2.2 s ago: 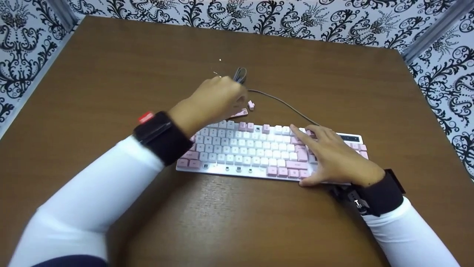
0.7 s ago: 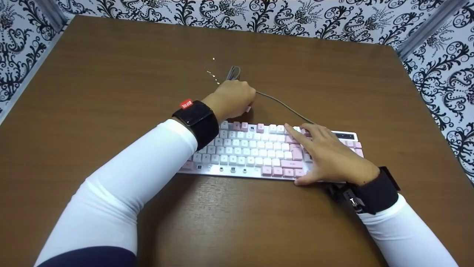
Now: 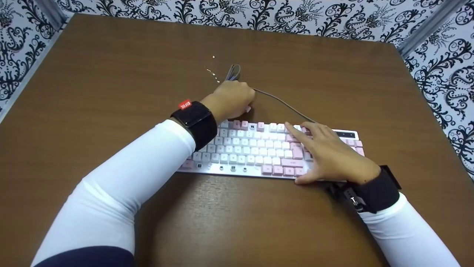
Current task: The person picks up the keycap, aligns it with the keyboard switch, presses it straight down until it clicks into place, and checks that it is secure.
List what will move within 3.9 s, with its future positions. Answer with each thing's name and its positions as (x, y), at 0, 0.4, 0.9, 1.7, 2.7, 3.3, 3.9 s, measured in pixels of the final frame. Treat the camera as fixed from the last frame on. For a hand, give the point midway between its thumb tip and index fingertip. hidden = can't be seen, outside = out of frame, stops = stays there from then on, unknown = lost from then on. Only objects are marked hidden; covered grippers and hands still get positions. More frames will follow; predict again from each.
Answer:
small pink keycap: (249, 109) (249, 108) (246, 106) hidden (202, 165) stops
left hand: (247, 110) (248, 109) (244, 107) (214, 129) (200, 167) (196, 168) (196, 167)

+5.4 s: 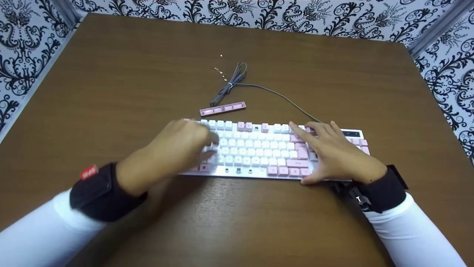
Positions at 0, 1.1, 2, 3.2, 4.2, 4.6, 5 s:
long pink spacebar keycap: (223, 109) (236, 107) (247, 100) (247, 133) (246, 140) (247, 138) (246, 161)
left hand: (215, 153) (236, 106) (243, 102) (247, 130) (237, 142) (239, 143) (237, 164)

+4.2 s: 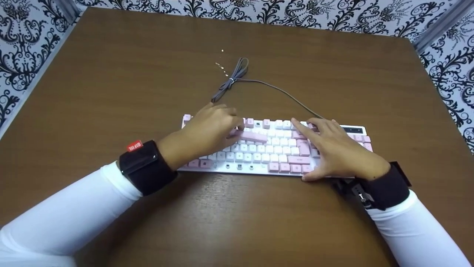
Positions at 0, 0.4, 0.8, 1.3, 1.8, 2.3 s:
long pink spacebar keycap: (247, 136) (248, 134) (248, 157) (245, 166) stops
left hand: (238, 138) (240, 139) (238, 160) (235, 168) (237, 169) (241, 164)

